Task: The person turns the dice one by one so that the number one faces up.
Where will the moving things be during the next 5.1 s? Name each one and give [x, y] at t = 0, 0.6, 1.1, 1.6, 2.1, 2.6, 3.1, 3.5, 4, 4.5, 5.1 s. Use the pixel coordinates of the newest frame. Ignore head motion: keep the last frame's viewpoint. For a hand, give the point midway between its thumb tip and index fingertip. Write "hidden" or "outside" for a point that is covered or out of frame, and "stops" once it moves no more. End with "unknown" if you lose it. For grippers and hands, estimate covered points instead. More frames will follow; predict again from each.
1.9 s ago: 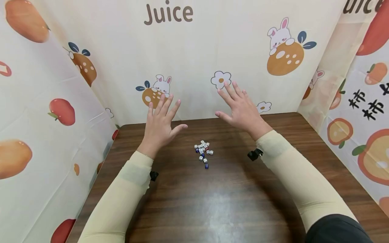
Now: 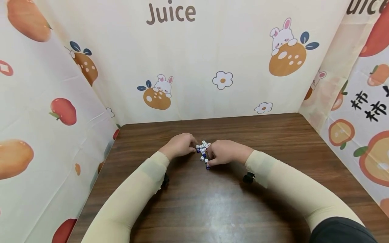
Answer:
blue die: [208, 167] [207, 166] [208, 166] [207, 162] [206, 158] stops

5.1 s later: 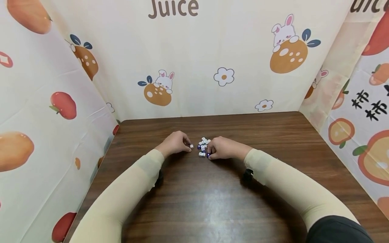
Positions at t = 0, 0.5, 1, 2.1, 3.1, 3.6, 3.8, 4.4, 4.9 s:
right hand: [210, 158] [210, 158] [210, 158] [209, 159] [209, 159] [203, 156] [199, 156] stops

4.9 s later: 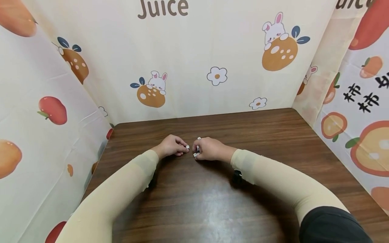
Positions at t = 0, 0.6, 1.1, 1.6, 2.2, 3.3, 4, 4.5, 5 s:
white die: [195, 155] [193, 155] [195, 156] [194, 157] [194, 158] [210, 153] [208, 154] hidden hidden
right hand: [195, 156] [193, 157] [194, 157] [195, 159] [195, 160] [211, 155] [208, 157] [205, 154] [199, 157]

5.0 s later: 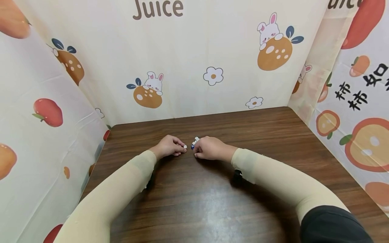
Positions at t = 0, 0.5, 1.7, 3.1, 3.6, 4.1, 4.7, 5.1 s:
white die: [196, 155] [195, 155] [207, 146] [209, 153] stops
right hand: [196, 157] [194, 156] [209, 150] [206, 156] [206, 157] [207, 156] [210, 157] [212, 152]

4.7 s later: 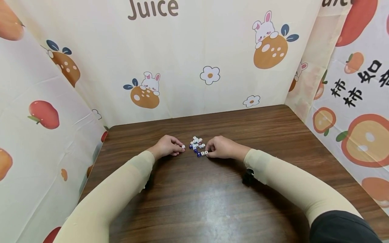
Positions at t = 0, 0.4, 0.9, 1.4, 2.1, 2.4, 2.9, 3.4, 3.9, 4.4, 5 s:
white die: [203, 145] [203, 145] [203, 145] [203, 145] [204, 146] [205, 147] [204, 147] [206, 147] [205, 147] [208, 146] [210, 151]
right hand: [208, 156] [209, 151] [205, 146] [204, 146] [205, 147] [206, 148] [204, 146] [206, 145] [206, 149] [209, 150] [211, 155]

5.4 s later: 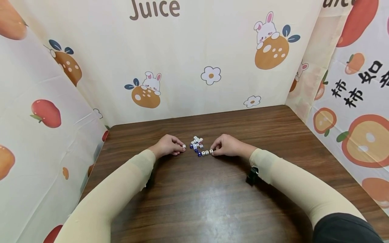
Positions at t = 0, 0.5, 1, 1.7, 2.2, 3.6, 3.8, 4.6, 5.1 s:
white die: [201, 146] [201, 146] [201, 146] [202, 146] [202, 147] [208, 142] [212, 143] [215, 150] [216, 150]
right hand: [212, 154] [212, 154] [210, 147] [205, 148] [205, 149] [208, 146] [213, 146] [217, 154] [217, 154]

